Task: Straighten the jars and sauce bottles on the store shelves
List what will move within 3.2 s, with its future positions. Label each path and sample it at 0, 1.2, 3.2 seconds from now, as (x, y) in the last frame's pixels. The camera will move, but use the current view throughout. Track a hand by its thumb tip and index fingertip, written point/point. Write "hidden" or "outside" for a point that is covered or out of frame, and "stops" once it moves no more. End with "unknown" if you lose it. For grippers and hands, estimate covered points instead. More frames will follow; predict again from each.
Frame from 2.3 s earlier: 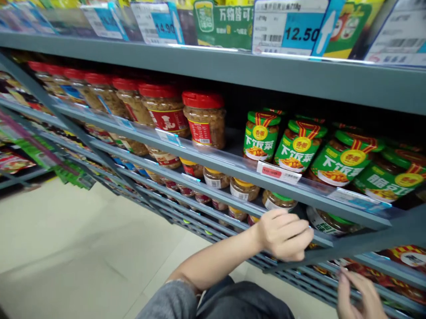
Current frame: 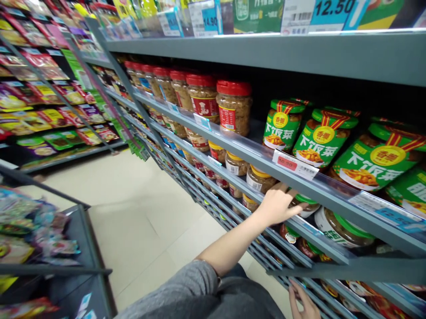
left hand: (302, 206)/(298, 190) (276, 181)/(264, 166) (269, 180)/(259, 165)
right hand: (291, 293)/(291, 282) (267, 265)/(269, 254) (313, 242)/(357, 238)

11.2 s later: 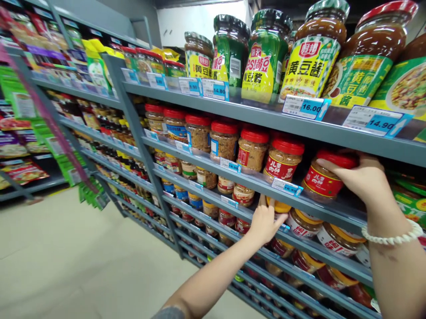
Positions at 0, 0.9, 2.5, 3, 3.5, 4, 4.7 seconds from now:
red-lid red-label pork floss jar: (328, 175) (316, 172) (312, 173) (312, 173) (313, 176) (281, 169) hidden
red-lid red-label pork floss jar: (252, 150) (249, 145) (248, 152) (248, 151) (250, 151) (229, 144) (229, 144)
left hand: (286, 218)/(272, 198) (287, 154)/(286, 141) (259, 139)/(241, 129) (253, 139)/(243, 129) (254, 137)/(246, 129) (191, 124)/(196, 115) (192, 115)/(195, 118)
right hand: (319, 164)/(333, 152) (318, 166)/(322, 150) (306, 163)/(323, 148) (306, 161)/(326, 150) (307, 160)/(327, 149) (228, 140)/(240, 130) (227, 134)/(231, 125)

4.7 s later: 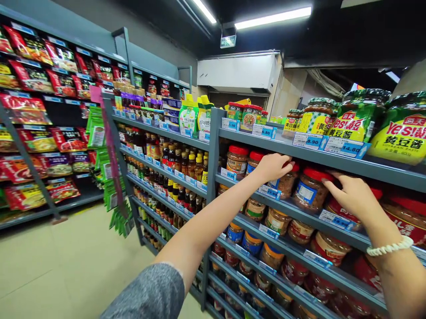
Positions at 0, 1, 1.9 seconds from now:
left hand: (294, 164)/(287, 164) (281, 167)/(280, 160) (294, 166)/(281, 160)
right hand: (324, 183)/(325, 172) (316, 182)/(324, 174) (316, 178)/(322, 174)

